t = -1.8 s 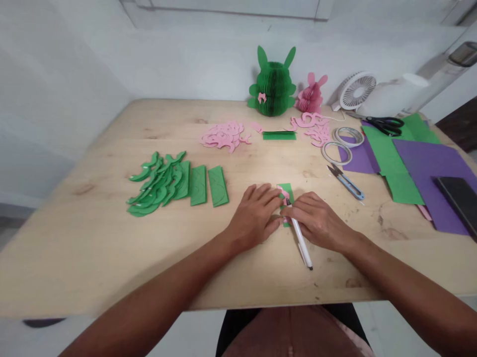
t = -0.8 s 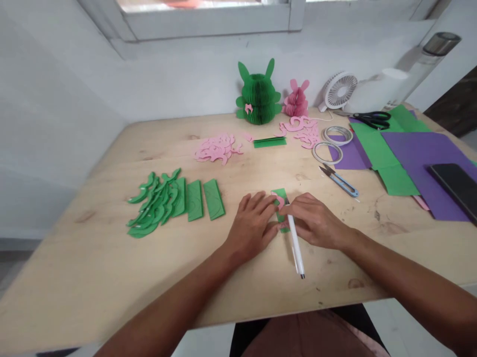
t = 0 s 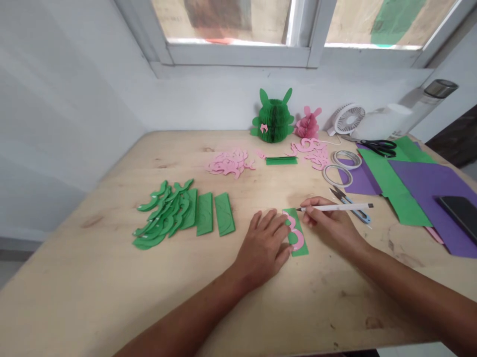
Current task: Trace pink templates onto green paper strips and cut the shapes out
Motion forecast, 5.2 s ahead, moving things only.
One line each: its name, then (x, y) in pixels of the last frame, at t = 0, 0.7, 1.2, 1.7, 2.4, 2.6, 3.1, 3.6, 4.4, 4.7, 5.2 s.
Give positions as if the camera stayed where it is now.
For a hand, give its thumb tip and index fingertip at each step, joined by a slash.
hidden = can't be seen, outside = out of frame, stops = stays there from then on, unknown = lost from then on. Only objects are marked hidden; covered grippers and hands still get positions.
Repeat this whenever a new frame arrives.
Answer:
white pen: (335, 207) (316, 221) (316, 220) (316, 212) (314, 209) (313, 210) (313, 210) (315, 211) (318, 212) stops
right hand: (306, 206)/(301, 207) (293, 213)/(289, 211) (294, 212)/(289, 211) (291, 210)/(292, 209) (290, 210)/(290, 212) (290, 210)/(290, 212) (290, 210)/(289, 212) (292, 211)/(291, 213) (294, 212)/(294, 214) stops

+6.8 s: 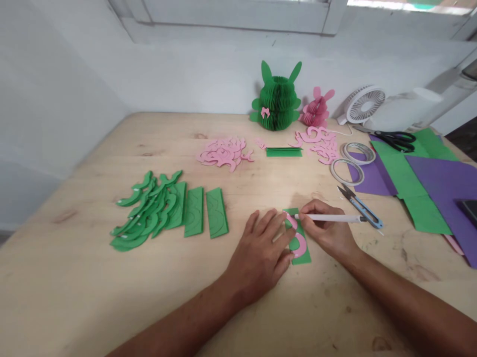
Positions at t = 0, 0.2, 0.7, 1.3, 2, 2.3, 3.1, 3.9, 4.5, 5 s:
white pen: (329, 217) (330, 217) (331, 217) (332, 216) (331, 215) (330, 215) (334, 222) (338, 226) stops
right hand: (301, 217)/(300, 218) (301, 217)/(300, 218) (303, 217)/(302, 221) (304, 216)/(305, 221) (305, 219)/(306, 222) (306, 219)/(306, 223) (307, 224)/(308, 226) (310, 227)/(310, 229) stops

